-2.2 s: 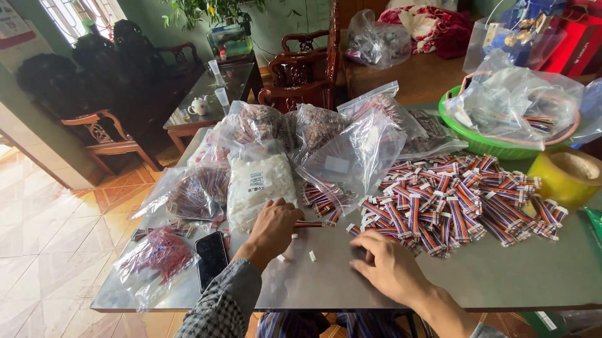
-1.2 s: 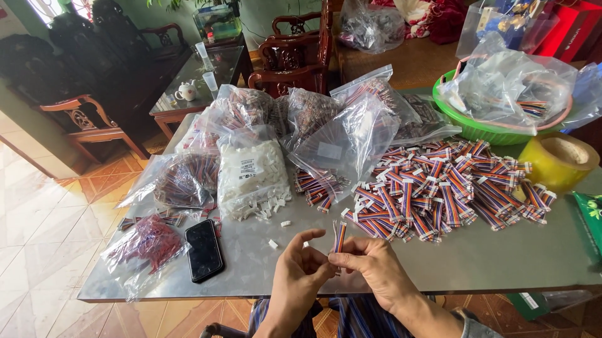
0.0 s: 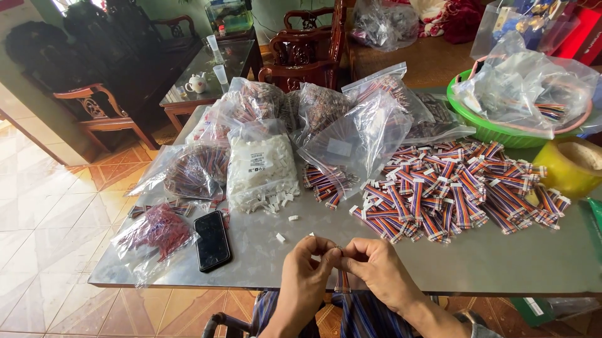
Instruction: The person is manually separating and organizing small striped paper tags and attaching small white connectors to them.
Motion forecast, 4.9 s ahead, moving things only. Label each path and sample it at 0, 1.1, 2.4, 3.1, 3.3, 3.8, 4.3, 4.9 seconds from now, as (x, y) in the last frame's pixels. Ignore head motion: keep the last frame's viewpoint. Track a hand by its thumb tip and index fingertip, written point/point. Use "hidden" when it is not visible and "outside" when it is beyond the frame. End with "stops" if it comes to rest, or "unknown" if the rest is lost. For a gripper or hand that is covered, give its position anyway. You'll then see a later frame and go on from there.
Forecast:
striped ribbon cable: (342, 272) (351, 286) (361, 243) (359, 249) (360, 249) (358, 255) (357, 256) (353, 251)
small white connector: (311, 235) (311, 235) hidden (335, 243) (336, 244) (340, 252) stops
left hand: (337, 250)/(337, 256) (348, 257)/(340, 264) (313, 240)/(320, 235) (332, 241)/(335, 238) (333, 242)/(338, 241) (336, 252)/(341, 244) stops
right hand: (333, 259)/(336, 267) (335, 267)/(353, 277) (350, 241)/(357, 254) (345, 248)/(343, 255) (346, 249)/(346, 255) (349, 249)/(350, 263) (345, 254)/(348, 262) (344, 249)/(340, 256)

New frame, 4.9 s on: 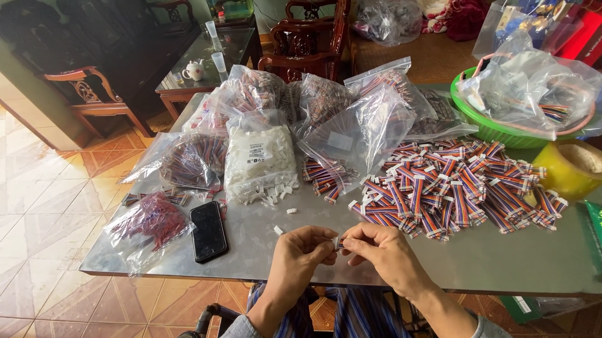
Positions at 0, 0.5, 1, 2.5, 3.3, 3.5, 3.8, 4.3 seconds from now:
striped ribbon cable: (352, 245) (354, 245) (346, 246) (339, 243) (372, 215) (365, 216) stops
small white connector: (337, 243) (337, 242) (332, 243) hidden (357, 206) (354, 212) stops
striped ribbon cable: hidden hidden hidden hidden hidden (323, 197) (324, 210) (338, 240)
left hand: (334, 243)/(338, 238) (334, 242)/(339, 237) (330, 234)/(334, 247) (327, 229)/(323, 247) (317, 198)/(320, 198) (317, 203)/(324, 198) (325, 223)/(321, 212) (334, 260)/(318, 248)
right hand: (343, 242)/(339, 249) (344, 249)/(345, 255) (334, 250)/(338, 257) (334, 247)/(340, 260) (363, 221)/(364, 231) (373, 208)/(376, 213) (371, 210)/(371, 209) (331, 249)/(328, 250)

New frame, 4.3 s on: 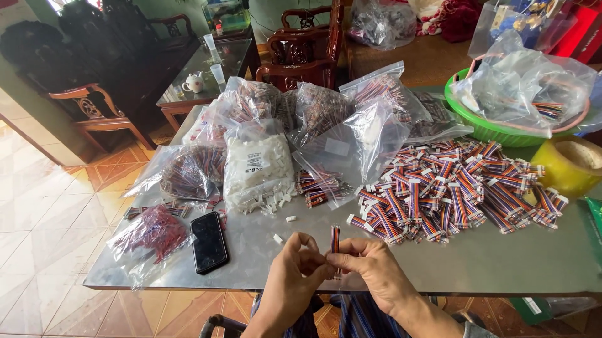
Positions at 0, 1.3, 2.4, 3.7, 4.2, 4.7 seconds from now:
striped ribbon cable: (335, 248) (399, 260) (421, 265) (372, 261) (382, 264) (389, 262)
left hand: (332, 268)/(315, 256) outside unknown
right hand: (328, 257)/(326, 257) (393, 268)/(398, 277) (414, 271)/(414, 272) (365, 264)/(368, 268) (375, 269)/(374, 275) (384, 270)/(385, 274)

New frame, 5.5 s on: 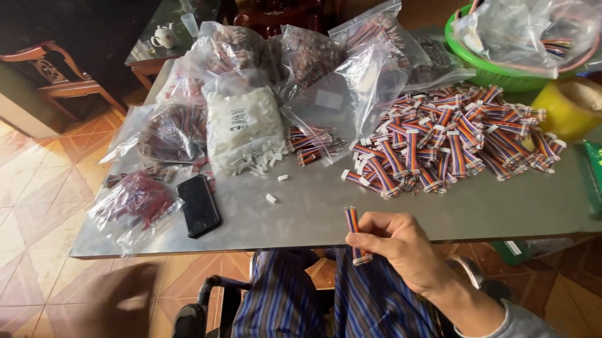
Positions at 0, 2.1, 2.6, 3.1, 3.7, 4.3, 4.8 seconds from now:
striped ribbon cable: (356, 235) (203, 234) (226, 237) (271, 240) (335, 203) (327, 213) (325, 234)
left hand: (187, 296)/(187, 255) (206, 230)/(215, 222) (228, 228)/(240, 227) (275, 229)/(276, 239) (332, 228)/(331, 224) (325, 233)/(330, 238) (323, 214)/(320, 217)
right hand: (348, 241)/(354, 248) (472, 304)/(470, 295) unknown

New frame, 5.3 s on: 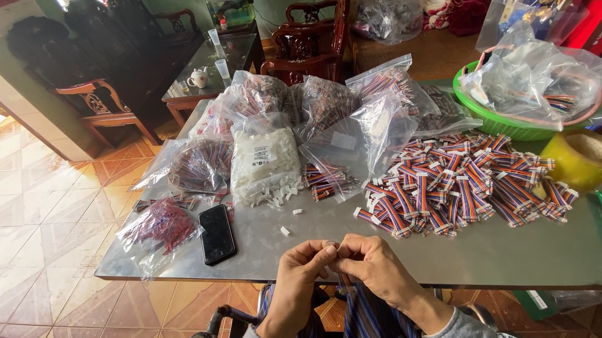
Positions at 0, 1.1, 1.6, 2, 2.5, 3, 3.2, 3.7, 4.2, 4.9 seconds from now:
striped ribbon cable: (341, 269) (348, 237) (353, 235) (350, 241) (353, 242) (352, 245) stops
small white connector: (297, 211) (299, 211) (323, 224) (328, 233) (331, 236) (333, 241) stops
left hand: (335, 249)/(337, 253) (303, 214)/(299, 207) (318, 221)/(326, 223) (324, 230)/(329, 227) (327, 231)/(333, 230) (329, 240)/(335, 233) stops
right hand: (329, 261)/(339, 269) (339, 236)/(341, 245) (344, 236)/(340, 241) (342, 241)/(336, 245) (341, 241)/(340, 248) (343, 243)/(345, 257) (346, 242)/(346, 255) (344, 243)/(345, 250) (340, 245)/(340, 249) (340, 249)/(345, 254)

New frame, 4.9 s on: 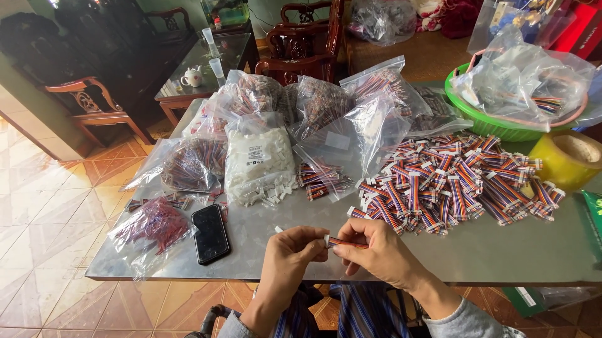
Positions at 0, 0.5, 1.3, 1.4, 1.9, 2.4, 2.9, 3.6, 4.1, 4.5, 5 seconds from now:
striped ribbon cable: (348, 244) (348, 246) (343, 245) (342, 245) (335, 249) (337, 246) (332, 246) (357, 225) (360, 225) (350, 234) hidden
small white connector: (327, 241) (327, 241) (330, 240) (329, 239) hidden hidden hidden (343, 217) (347, 216) (335, 228) hidden
striped ribbon cable: hidden hidden hidden hidden hidden hidden hidden hidden (312, 198) (325, 224) (331, 227)
left hand: (324, 241)/(330, 234) (324, 239)/(331, 234) (325, 234)/(332, 243) (325, 233)/(331, 240) (322, 231)/(328, 247) (326, 234)/(324, 250) (322, 231)/(321, 249) (307, 185)/(309, 188) (310, 200)/(309, 197) (328, 219)/(338, 231) (333, 230)/(334, 240)
right hand: (334, 247)/(338, 252) (335, 251)/(340, 253) (330, 241)/(331, 248) (331, 241)/(334, 249) (328, 240)/(329, 251) (327, 244)/(326, 253) (330, 250)/(342, 261) (346, 225)/(352, 239) (350, 226)/(353, 237) (341, 236)/(343, 245) (335, 242)/(331, 250)

